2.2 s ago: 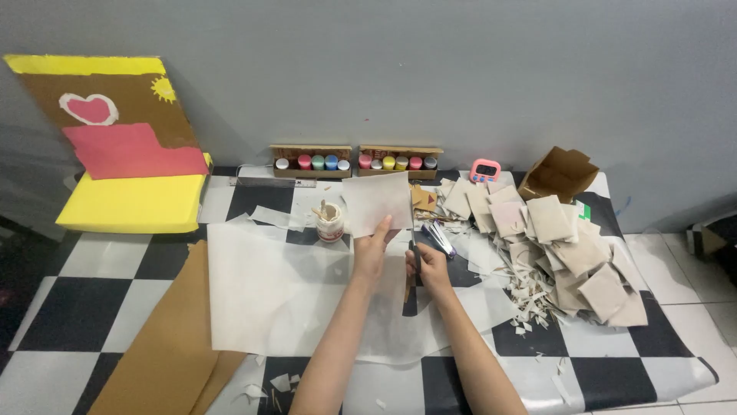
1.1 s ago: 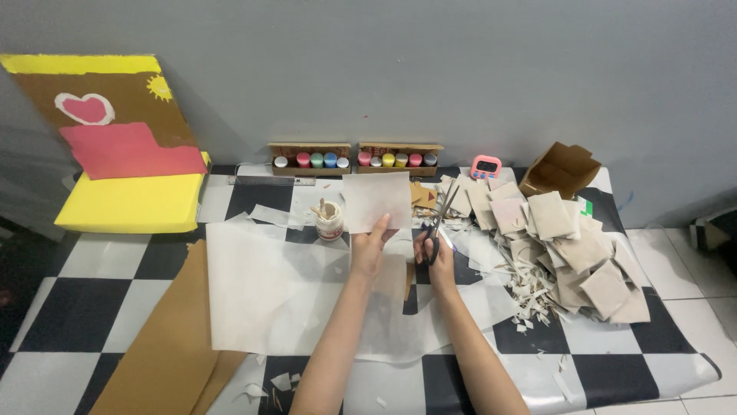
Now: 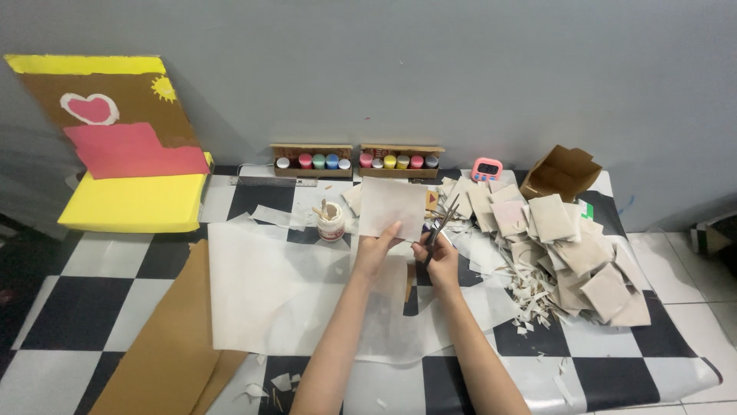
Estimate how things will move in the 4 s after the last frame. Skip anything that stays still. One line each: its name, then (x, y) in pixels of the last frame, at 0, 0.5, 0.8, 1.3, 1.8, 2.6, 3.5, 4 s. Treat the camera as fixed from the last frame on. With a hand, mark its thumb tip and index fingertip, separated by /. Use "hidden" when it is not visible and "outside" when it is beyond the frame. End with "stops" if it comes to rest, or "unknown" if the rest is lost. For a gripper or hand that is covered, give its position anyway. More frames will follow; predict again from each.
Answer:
small translucent white paper piece: (393, 209) (368, 203) (353, 201) (351, 203) (358, 201) (406, 229) (405, 225) (418, 228)
black-handled scissors: (439, 227) (425, 218) (418, 237) hidden hidden hidden (420, 250) hidden
brown cardboard square with letter A: (394, 278) (394, 278) (394, 278) (390, 280) (413, 248) (438, 235) (446, 232) (413, 234)
left hand: (399, 227)/(387, 213) (375, 221)/(361, 210) (368, 213)/(350, 204) (365, 218)/(346, 207) (368, 220)/(356, 210) (402, 237)/(407, 225) (394, 225)/(390, 229) (403, 230)/(423, 242)
right hand: (411, 246)/(420, 241) (423, 245)/(433, 231) (424, 251)/(430, 239) (395, 284)/(404, 261) (413, 254)/(424, 237) (455, 231)/(452, 226) (460, 232)/(456, 241) (402, 252)/(427, 218)

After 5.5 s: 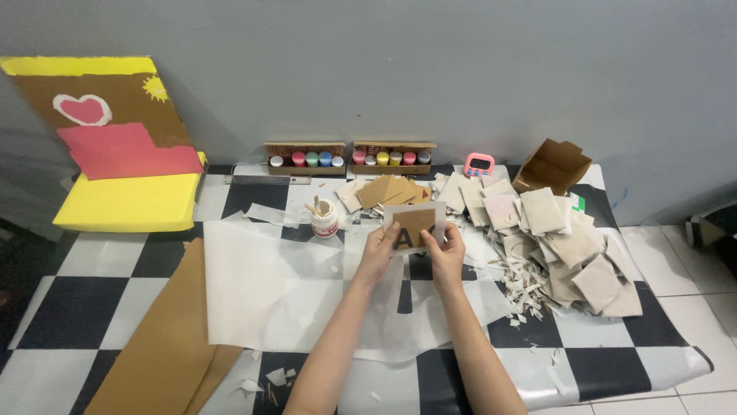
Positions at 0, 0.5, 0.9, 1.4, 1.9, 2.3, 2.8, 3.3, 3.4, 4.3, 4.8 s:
small translucent white paper piece: (415, 228) (414, 228) (412, 228) (404, 225) (400, 227) (402, 225) (402, 225) (388, 217) (380, 213) (375, 211) (387, 217)
brown cardboard square with letter A: (413, 228) (414, 228) (412, 228) (404, 227) (400, 228) (402, 226) (401, 225) (388, 218) (380, 214) (375, 212) (387, 217)
purple and silver stapler: hidden hidden hidden hidden hidden hidden hidden (436, 235) (431, 233) (458, 216) (435, 228)
left hand: (398, 215)/(397, 241) (407, 222)/(406, 236) (404, 225)/(408, 232) (399, 221)/(397, 236) (396, 223)/(395, 232) (395, 226)/(389, 229) (414, 241)/(396, 226) (403, 233)/(383, 218) (397, 231)/(375, 217) (392, 228)/(371, 214) (404, 232)/(384, 218)
right hand: (418, 230)/(429, 226) (419, 230)/(428, 227) (420, 230)/(438, 227) (424, 232)/(420, 229) (415, 241)/(418, 222) (416, 242)/(421, 220) (414, 242)/(419, 219) (422, 234)/(433, 213) (423, 235)/(431, 219) (458, 222)/(460, 217) (442, 226)/(441, 230)

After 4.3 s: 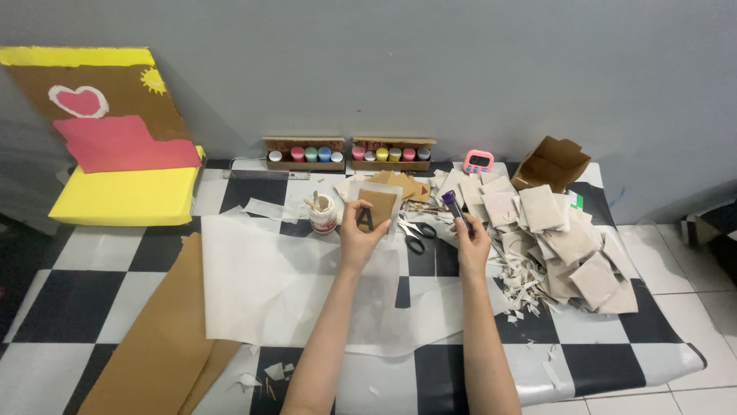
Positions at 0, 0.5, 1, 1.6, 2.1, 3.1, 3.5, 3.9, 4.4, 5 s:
small translucent white paper piece: (374, 207) (387, 214) (390, 215) (404, 221) (406, 221) (404, 223) (405, 224) (407, 223) (396, 210) (391, 205)
brown cardboard square with letter A: (374, 209) (387, 214) (390, 216) (404, 222) (406, 222) (401, 228) (403, 228) (408, 225) (396, 210) (392, 205)
purple and silver stapler: (457, 213) (435, 225) (435, 228) (441, 231) (444, 232) (443, 229) (446, 230) (458, 226) (454, 222) (446, 227)
left hand: (392, 225)/(371, 210) (404, 228)/(384, 214) (408, 229)/(386, 216) (417, 238)/(398, 222) (420, 239)/(400, 222) (428, 240)/(406, 216) (419, 234)/(402, 214) (403, 228)/(397, 215) (392, 225)/(377, 212) (387, 221)/(375, 212)
right hand: (458, 219)/(460, 214) (442, 223)/(441, 227) (429, 233)/(433, 228) (428, 230)/(437, 226) (424, 228)/(433, 222) (420, 231)/(427, 230) (424, 229)/(430, 227) (445, 221)/(444, 222) (448, 226)/(456, 218) (437, 228)/(445, 214)

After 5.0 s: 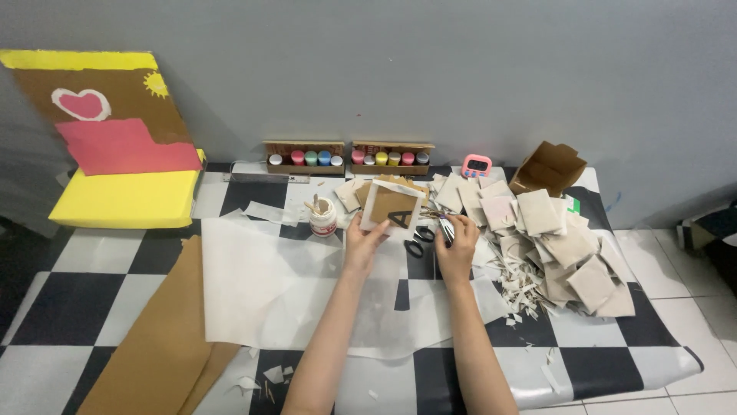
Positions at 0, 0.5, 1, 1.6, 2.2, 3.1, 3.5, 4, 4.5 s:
small translucent white paper piece: (391, 207) (401, 214) (407, 217) (408, 216) (382, 199) (375, 197) (376, 197) (405, 210) (413, 215)
brown cardboard square with letter A: (393, 207) (401, 214) (407, 217) (408, 215) (382, 199) (375, 197) (376, 197) (405, 210) (413, 215)
purple and silver stapler: (446, 229) (456, 236) (456, 236) (456, 236) (449, 232) (443, 231) (431, 232) (415, 239) (417, 242)
left hand: (388, 223)/(376, 214) (400, 231)/(385, 217) (399, 228)/(396, 219) (402, 230)/(399, 225) (381, 217)/(377, 214) (374, 214)/(372, 213) (376, 214)/(373, 213) (401, 225)/(396, 220) (409, 231)/(404, 224)
right hand: (437, 230)/(445, 217) (410, 236)/(415, 235) (417, 232)/(422, 235) (418, 231)/(424, 234) (440, 240)/(461, 219) (443, 227)/(457, 216) (427, 230)/(432, 220) (406, 243)/(412, 226) (412, 236)/(415, 232)

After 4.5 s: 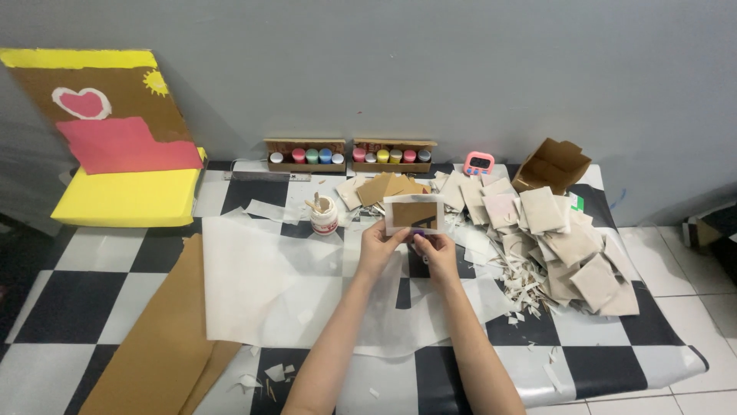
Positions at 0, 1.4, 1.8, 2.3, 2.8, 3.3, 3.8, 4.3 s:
small translucent white paper piece: (415, 214) (416, 215) (418, 215) (403, 204) (393, 207) (392, 209) (391, 218) (397, 218)
brown cardboard square with letter A: (415, 214) (416, 215) (418, 215) (403, 204) (393, 207) (392, 209) (393, 218) (397, 218)
purple and silver stapler: (419, 241) (420, 235) (422, 236) (431, 229) (445, 229) (448, 229) stops
left hand: (410, 230)/(405, 223) (412, 232)/(409, 232) (410, 231)/(408, 232) (397, 221)/(396, 222) (383, 214)/(378, 208) (377, 212)/(370, 202) (375, 214)/(368, 202) (382, 217)/(373, 196)
right hand: (414, 236)/(417, 231) (415, 231)/(415, 230) (415, 231)/(416, 228) (424, 231)/(430, 217) (436, 240)/(447, 208) (432, 236)/(436, 216) (407, 243)/(414, 218) (415, 236)/(418, 225)

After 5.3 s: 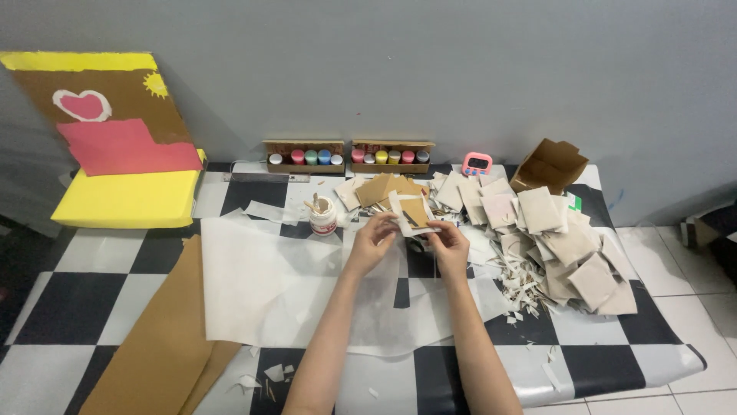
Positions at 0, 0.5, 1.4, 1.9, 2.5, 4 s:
small translucent white paper piece: (413, 216) (411, 212) (412, 210) (401, 203) (397, 201) (414, 211)
brown cardboard square with letter A: (415, 213) (412, 212) (413, 210) (402, 204) (398, 202) (414, 211)
purple and silver stapler: hidden hidden hidden (449, 231) (451, 228) (419, 238)
left hand: (395, 237)/(398, 216) (405, 235)/(402, 229) (401, 229)/(390, 221) (390, 226)/(380, 208) (388, 223)/(380, 208) (403, 232)/(400, 218)
right hand: (428, 234)/(429, 224) (420, 233)/(423, 229) (428, 228)/(434, 228) (440, 225)/(446, 215) (449, 233)/(455, 224) (415, 234)/(415, 231)

